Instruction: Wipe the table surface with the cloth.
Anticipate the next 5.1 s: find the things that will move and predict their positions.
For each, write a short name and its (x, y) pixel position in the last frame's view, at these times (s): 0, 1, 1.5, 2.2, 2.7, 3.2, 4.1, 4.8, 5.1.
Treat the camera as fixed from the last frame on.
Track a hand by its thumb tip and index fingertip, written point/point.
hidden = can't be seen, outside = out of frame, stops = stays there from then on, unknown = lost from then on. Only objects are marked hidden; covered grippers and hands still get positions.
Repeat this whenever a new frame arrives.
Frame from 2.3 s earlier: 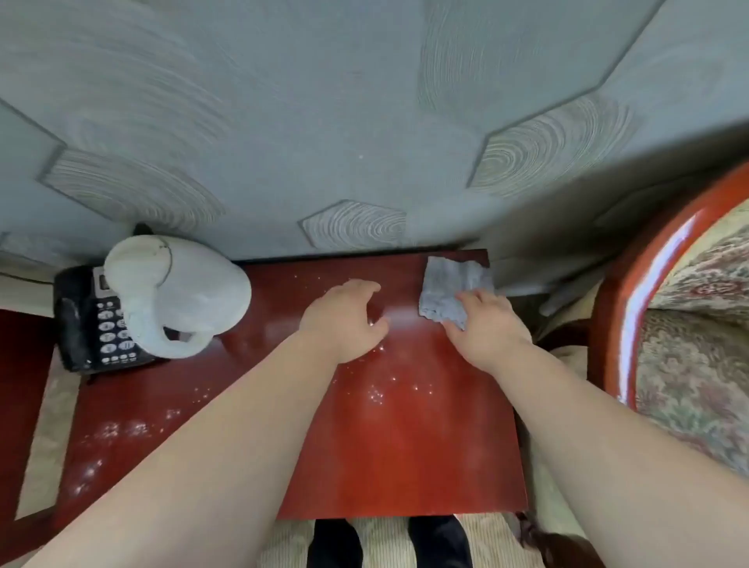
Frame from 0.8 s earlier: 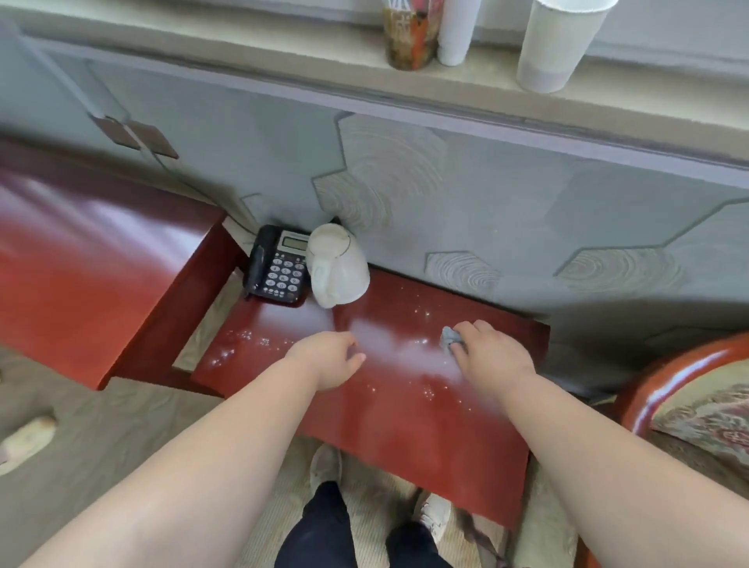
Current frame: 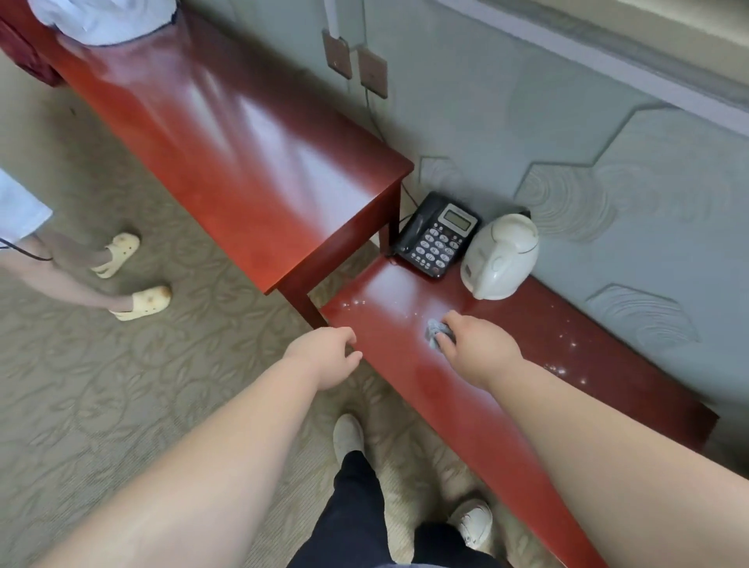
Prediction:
small blue-grey cleaning cloth: (438, 334) (350, 296) (365, 330) (366, 292) (368, 288) (379, 337) (375, 270) (405, 290) (404, 330)
left hand: (360, 349)/(353, 340) (302, 294)/(307, 276) (312, 293)/(313, 280) (313, 290)/(312, 284) (313, 292)/(311, 283) (314, 292)/(311, 284) (313, 293)/(311, 283) (313, 288)/(310, 281) (349, 296)/(351, 288)
right hand: (441, 332)/(449, 334) (350, 297)/(360, 297) (349, 358)/(359, 347) (342, 306)/(353, 282) (350, 301)/(355, 278) (369, 361)/(369, 330) (355, 290)/(362, 264) (379, 300)/(398, 280) (379, 341)/(394, 320)

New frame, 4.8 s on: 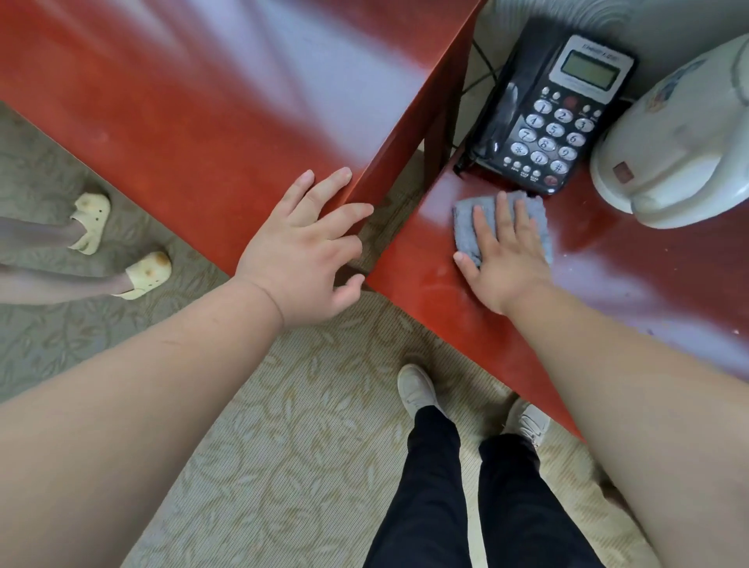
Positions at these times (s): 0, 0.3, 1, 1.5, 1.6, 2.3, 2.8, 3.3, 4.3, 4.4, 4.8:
small blue-grey cleaning cloth: (502, 230) (511, 299) (527, 284) (533, 280) (556, 245) (572, 223) (559, 218) (520, 291) (515, 296) (501, 342) (576, 254)
left hand: (357, 272)/(345, 256) (421, 272)/(419, 254) (463, 248)/(465, 204) stops
right hand: (459, 253)/(482, 210) (472, 322)/(486, 279) (501, 304)/(506, 264) (501, 302)/(512, 261) (528, 258)/(543, 224) (520, 223)/(569, 196) (522, 234)/(546, 200) (478, 307)/(520, 268) (481, 316)/(490, 278) (472, 363)/(474, 323) (543, 263)/(563, 230)

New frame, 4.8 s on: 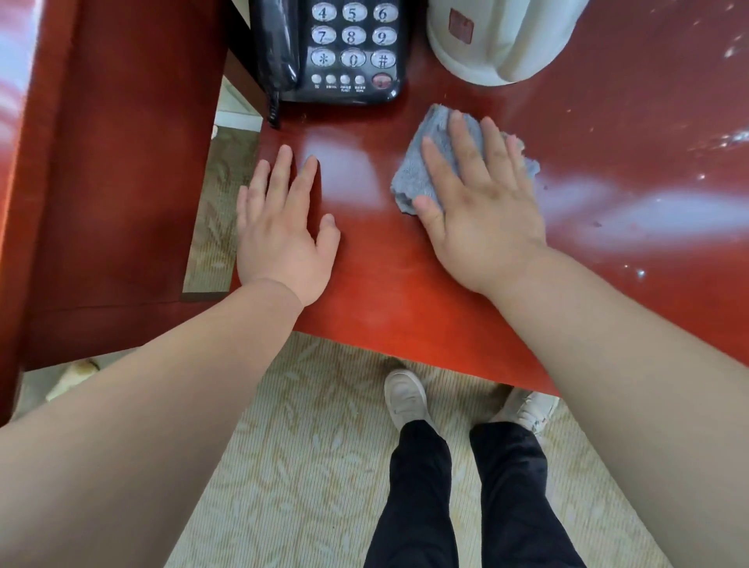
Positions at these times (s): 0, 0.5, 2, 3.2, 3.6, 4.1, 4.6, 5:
small blue-grey cleaning cloth: (460, 164) (480, 214) (625, 107) (647, 11) (649, 64) (614, 183) (613, 171) (615, 118)
left hand: (321, 215)/(306, 158) (394, 172)/(386, 122) (513, 156)/(515, 110) (513, 157)/(511, 111) (515, 155)/(513, 109) (516, 155)/(517, 107) (512, 155)/(508, 102) (516, 147)/(515, 100)
right hand: (423, 193)/(435, 141) (441, 254)/(463, 187) (583, 138)/(593, 78) (596, 42)/outside (598, 95)/(619, 39) (561, 214)/(575, 161) (561, 199)/(570, 144) (568, 137)/(583, 88)

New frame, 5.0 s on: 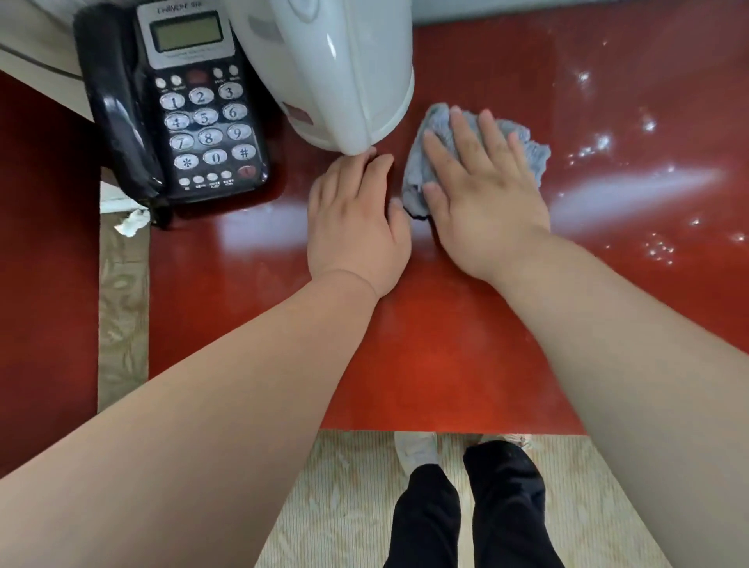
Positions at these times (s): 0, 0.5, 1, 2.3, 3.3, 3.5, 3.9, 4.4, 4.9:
small blue-grey cleaning cloth: (472, 158) (477, 265) (487, 391) (639, 359) (585, 301) (684, 277) (632, 244) (578, 220) (555, 220)
left hand: (390, 202)/(381, 159) (399, 298)/(394, 241) (397, 301)/(397, 243) (396, 306)/(396, 243) (486, 249)/(486, 190) (484, 251)/(484, 189) (482, 253)/(486, 191) (480, 252)/(484, 194) (480, 253)/(479, 191)
right hand: (435, 183)/(438, 136) (439, 293)/(440, 235) (442, 430)/(440, 367) (584, 372)/(606, 319) (545, 318)/(555, 258) (626, 283)/(663, 234) (591, 264)/(599, 212) (548, 237)/(538, 185) (520, 243)/(508, 194)

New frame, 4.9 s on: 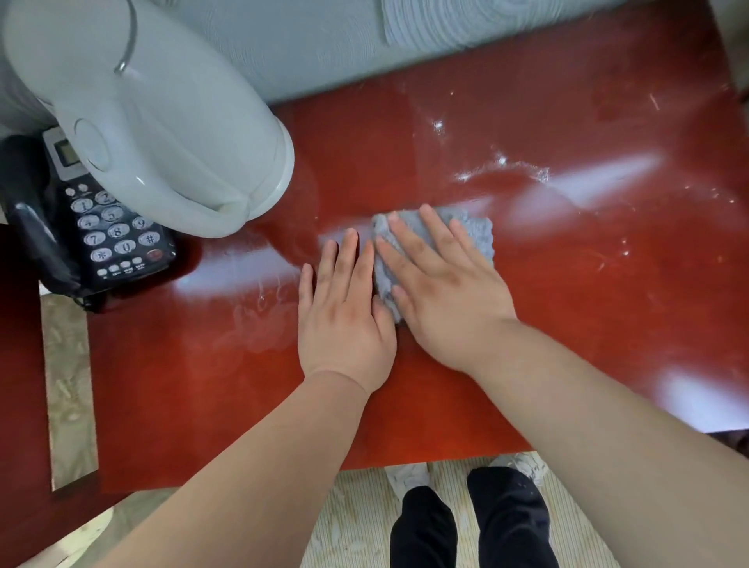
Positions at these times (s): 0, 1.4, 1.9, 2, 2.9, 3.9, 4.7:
small blue-grey cleaning cloth: (431, 258) (505, 208) (418, 177) (442, 163) (457, 121) (552, 66) (573, 68)
left hand: (371, 296)/(363, 240) (364, 193)/(341, 145) (358, 185)/(335, 137) (359, 188)/(336, 135) (356, 192)/(326, 135) (357, 187)/(329, 136) (358, 185)/(331, 137)
right hand: (401, 284)/(389, 238) (466, 227)/(483, 178) (391, 208)/(377, 162) (414, 183)/(409, 136) (419, 146)/(414, 109) (510, 92)/(527, 44) (509, 92)/(540, 35)

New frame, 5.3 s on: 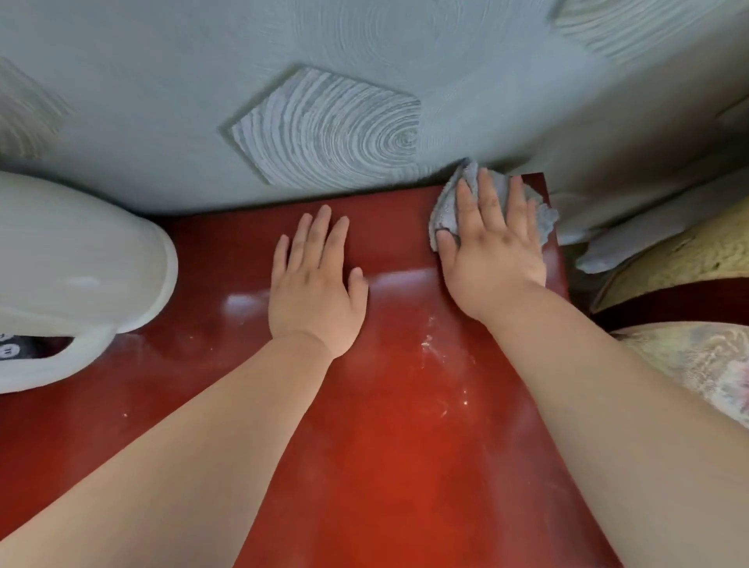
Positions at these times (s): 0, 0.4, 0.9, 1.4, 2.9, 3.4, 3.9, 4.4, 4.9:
small blue-grey cleaning cloth: (490, 211) (462, 217) (427, 230) (468, 238) (373, 309) (434, 315) (528, 330) (532, 358) (429, 385)
left hand: (350, 268)/(336, 216) (348, 268)/(335, 218) (348, 269)/(335, 218) (348, 267)/(335, 218) (333, 375)/(321, 322) (335, 377)/(323, 320) stops
right hand: (448, 227)/(474, 180) (428, 231)/(439, 185) (383, 251)/(383, 203) (441, 263)/(437, 216) (349, 343)/(334, 296) (389, 343)/(387, 316) (494, 352)/(497, 293) (500, 381)/(503, 331) (393, 416)/(388, 365)

